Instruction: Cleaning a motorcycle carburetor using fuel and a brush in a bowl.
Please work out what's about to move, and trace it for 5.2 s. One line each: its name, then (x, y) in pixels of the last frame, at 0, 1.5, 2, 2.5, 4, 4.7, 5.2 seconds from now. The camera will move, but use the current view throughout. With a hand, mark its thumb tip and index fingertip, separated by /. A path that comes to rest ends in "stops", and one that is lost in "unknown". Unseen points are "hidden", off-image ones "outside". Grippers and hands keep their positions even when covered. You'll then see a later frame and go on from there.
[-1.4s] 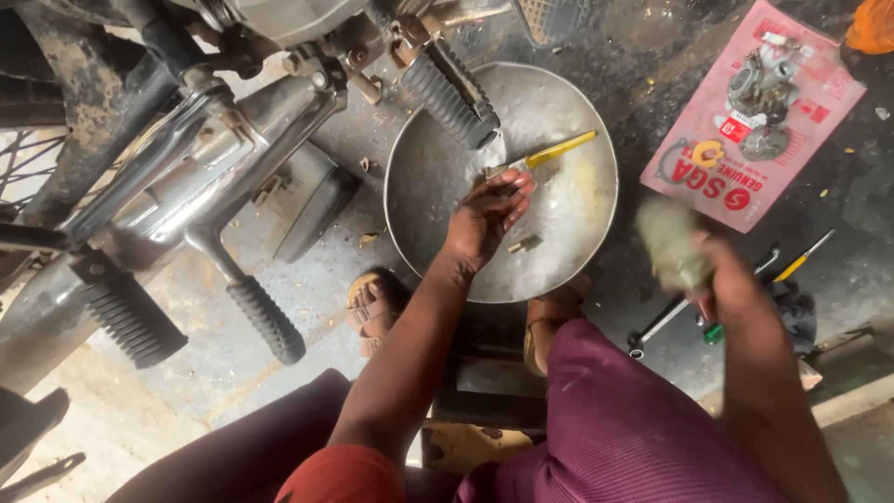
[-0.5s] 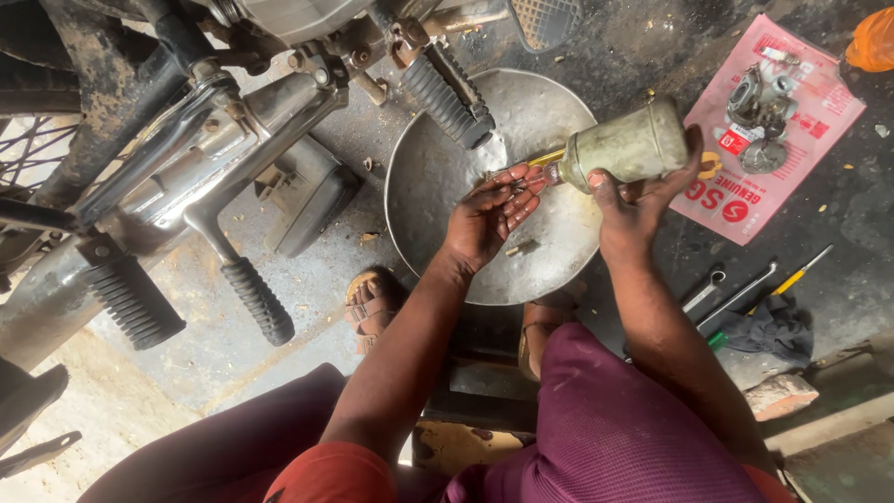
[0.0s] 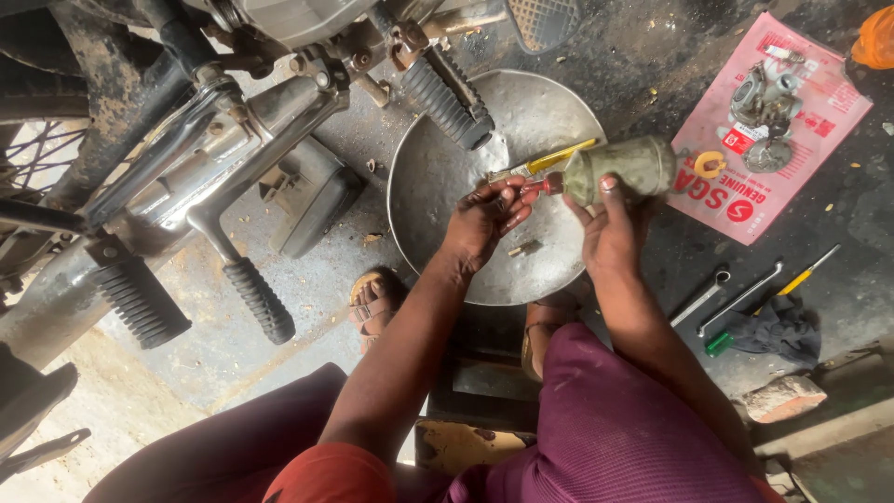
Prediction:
greenish squeeze bottle with red nozzle: (619, 170) (672, 314) (678, 313) (676, 308) (641, 312) stops
small stubby wooden brush: (524, 249) (524, 249) (524, 249) (524, 249) hidden (495, 204) (484, 196)
left hand: (507, 189)/(520, 182) (712, 202)/(715, 217) (703, 177)/(704, 203) (685, 233)/(676, 237) (465, 210)/(465, 207) (466, 206)/(470, 201) (480, 202)/(479, 195)
right hand: (607, 188)/(648, 164) (647, 343)/(676, 308) (653, 344)/(678, 307) (650, 313)/(681, 286) (492, 226)/(485, 206) (496, 215)/(500, 210) (490, 213)/(493, 210)

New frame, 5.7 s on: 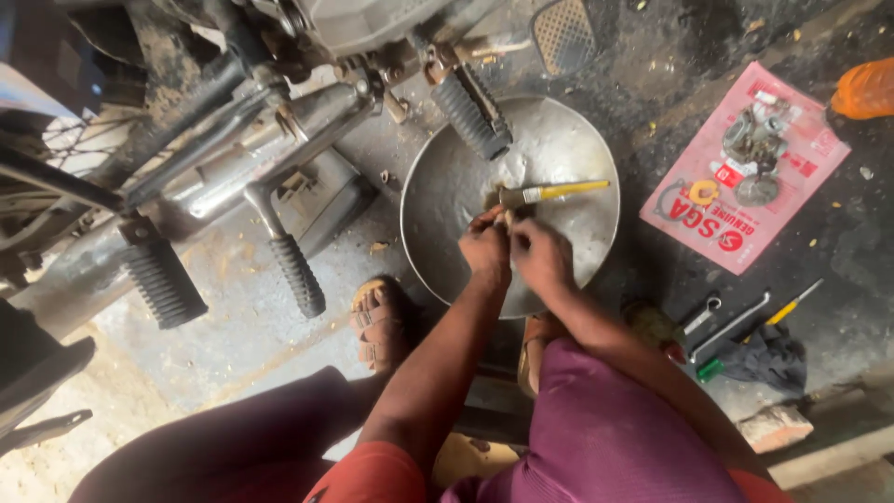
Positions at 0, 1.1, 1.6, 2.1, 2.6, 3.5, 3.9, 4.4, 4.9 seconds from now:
small stubby wooden brush: (508, 217) hidden (521, 210) (535, 208) (532, 217) (528, 232) (521, 199) (524, 205) (532, 202)
left hand: (507, 219)/(508, 211) (482, 214)/(489, 207) (510, 206)/(509, 198) (516, 209)/(517, 199) (520, 205)/(522, 198) (495, 203)/(496, 196) (507, 205)/(515, 195) (510, 210)/(521, 203) (518, 206)/(523, 198)
right hand: (516, 227)/(519, 226) (537, 248)/(535, 242) (521, 229)/(520, 221) (531, 219)/(537, 206) (537, 224)/(538, 208) (538, 243)/(536, 230) (524, 210)/(525, 199) (529, 214)/(527, 201) (541, 214)/(538, 196)

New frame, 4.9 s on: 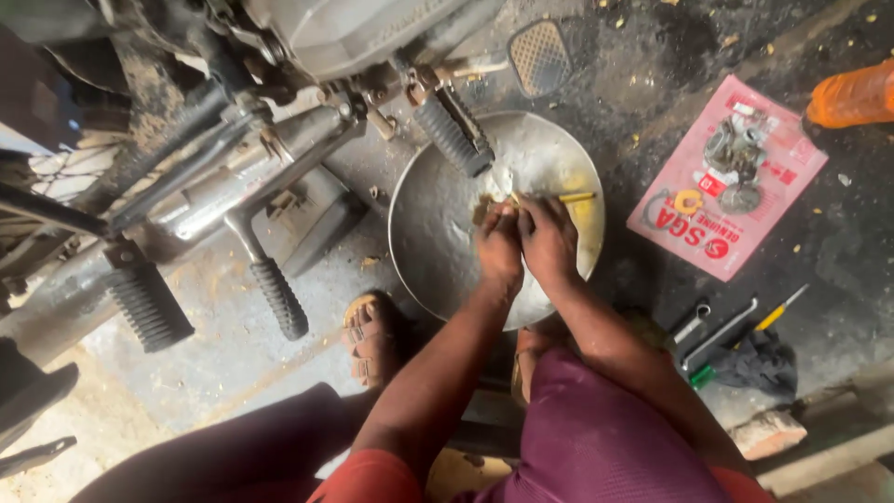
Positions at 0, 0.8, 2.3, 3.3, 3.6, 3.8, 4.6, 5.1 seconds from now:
greenish squeeze bottle with red nozzle: (644, 327) hidden (617, 162) (620, 190) (620, 188) (615, 184) (555, 167) (540, 158)
small stubby wooden brush: (511, 201) (505, 242) stops
left hand: (502, 206)/(507, 198) (503, 233)/(509, 223) (524, 233)/(525, 220) (498, 219)/(504, 209) (500, 222)/(503, 212) (498, 222)/(502, 214) (482, 216)/(500, 217) (477, 212)/(499, 213)
right hand: (523, 214)/(519, 196) (600, 249)/(607, 231) (596, 198)/(689, 132) (626, 193)/(630, 171) (620, 198)/(652, 176) (604, 199)/(664, 169) (548, 186)/(614, 134) (535, 178)/(594, 122)

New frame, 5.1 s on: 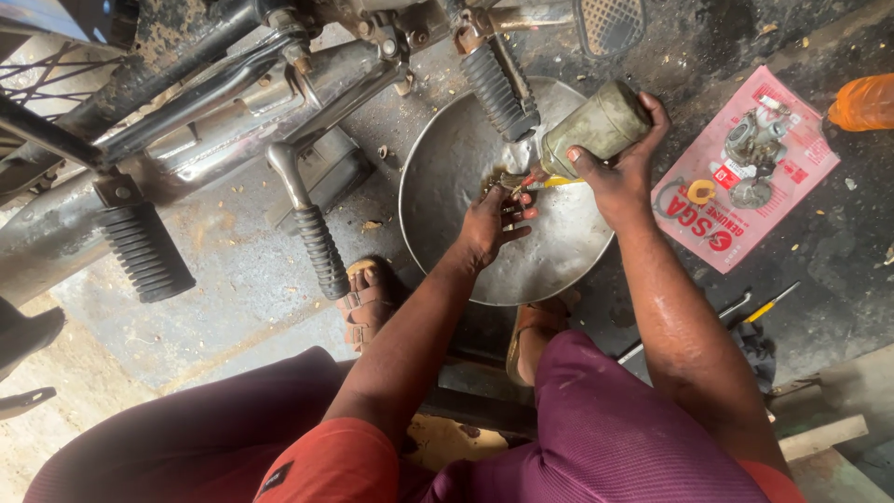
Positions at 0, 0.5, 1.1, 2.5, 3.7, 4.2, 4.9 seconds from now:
greenish squeeze bottle with red nozzle: (594, 130) (605, 143) (652, 274) (648, 325) stops
small stubby wooden brush: (517, 220) (517, 220) (517, 220) (517, 220) (541, 199) (536, 185) (545, 183)
left hand: (498, 184)/(519, 188) (498, 187)/(514, 192) (492, 196)/(495, 192) (482, 203)/(483, 197) (501, 197)/(505, 191) (528, 196)/(530, 188) (524, 190)/(527, 181)
right hand: (573, 154)/(643, 101) (584, 159)/(650, 120) (676, 268)/(643, 259) (621, 236)/(624, 225) (547, 210)/(552, 204) (542, 206)/(545, 202) (542, 206)/(546, 201)

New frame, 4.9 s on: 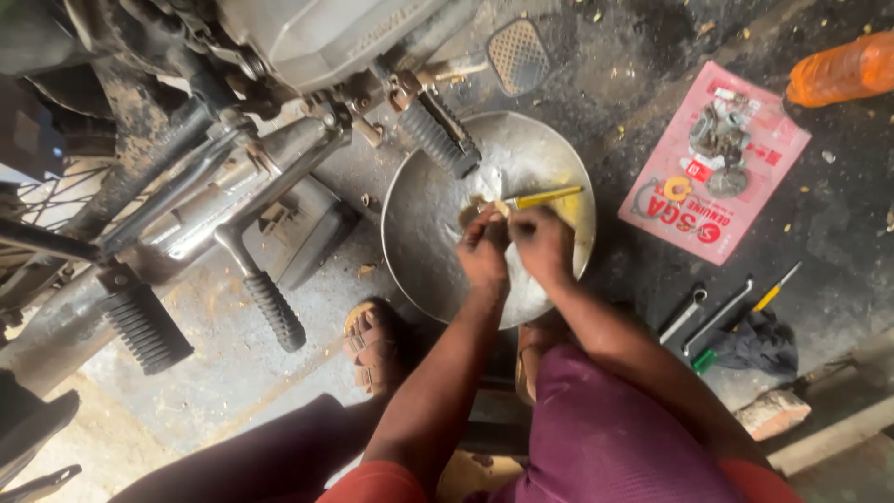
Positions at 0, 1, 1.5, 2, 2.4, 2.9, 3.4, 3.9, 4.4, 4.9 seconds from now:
greenish squeeze bottle with red nozzle: (630, 332) (630, 332) (630, 332) (630, 332) (630, 332) (630, 332) (630, 332) (645, 310) (601, 148) (596, 152)
small stubby wooden brush: (501, 210) (501, 213) (498, 225) (496, 211) (496, 221) (503, 229) (500, 246) stops
left hand: (491, 216)/(493, 206) (491, 214)/(494, 206) (485, 220)/(488, 208) (486, 219)/(493, 206) (485, 217)/(491, 201) (487, 222)/(490, 212) (493, 243)/(502, 232) (490, 221)/(494, 215) (508, 232)/(502, 201) (505, 221)/(487, 184)
right hand: (508, 229)/(512, 224) (510, 231)/(511, 225) (511, 240)/(513, 233) (508, 234)/(508, 227) (504, 236)/(505, 229) (514, 239)/(515, 232) (594, 287)/(607, 263) (650, 299)/(646, 285) (621, 160)/(588, 135) (579, 183)/(663, 120)

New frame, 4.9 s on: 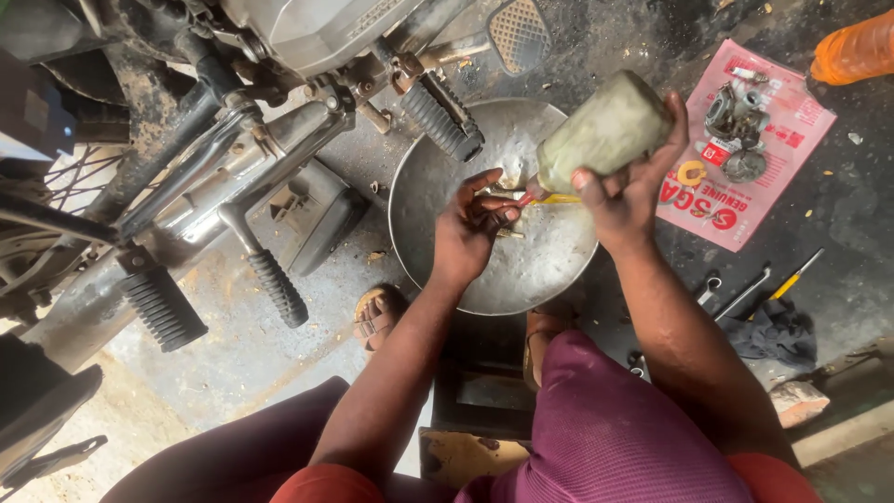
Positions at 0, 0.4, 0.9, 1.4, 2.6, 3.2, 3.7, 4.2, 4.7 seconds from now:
greenish squeeze bottle with red nozzle: (602, 136) (579, 148) (596, 140) (618, 160) (621, 166) (619, 166) (590, 159) (569, 148) (603, 202)
thin metal carburetor needle: hidden hidden hidden (532, 189) (529, 197) (528, 197) (501, 199) (494, 197) hidden
left hand: (514, 212)/(496, 175) (511, 208)/(498, 167) (510, 206)/(497, 164) (503, 197)/(476, 163) (500, 199)/(477, 176) (499, 202)/(479, 181) (492, 206)/(484, 193) (493, 202)/(490, 188) (497, 210)/(503, 197)
right hand: (587, 171)/(672, 106) (547, 201)/(650, 113) (565, 185)/(664, 110) (635, 162)/(615, 150) (621, 176)/(659, 156) (612, 182)/(665, 157) (577, 183)/(655, 133) (558, 173)/(627, 116) (637, 196)/(609, 193)

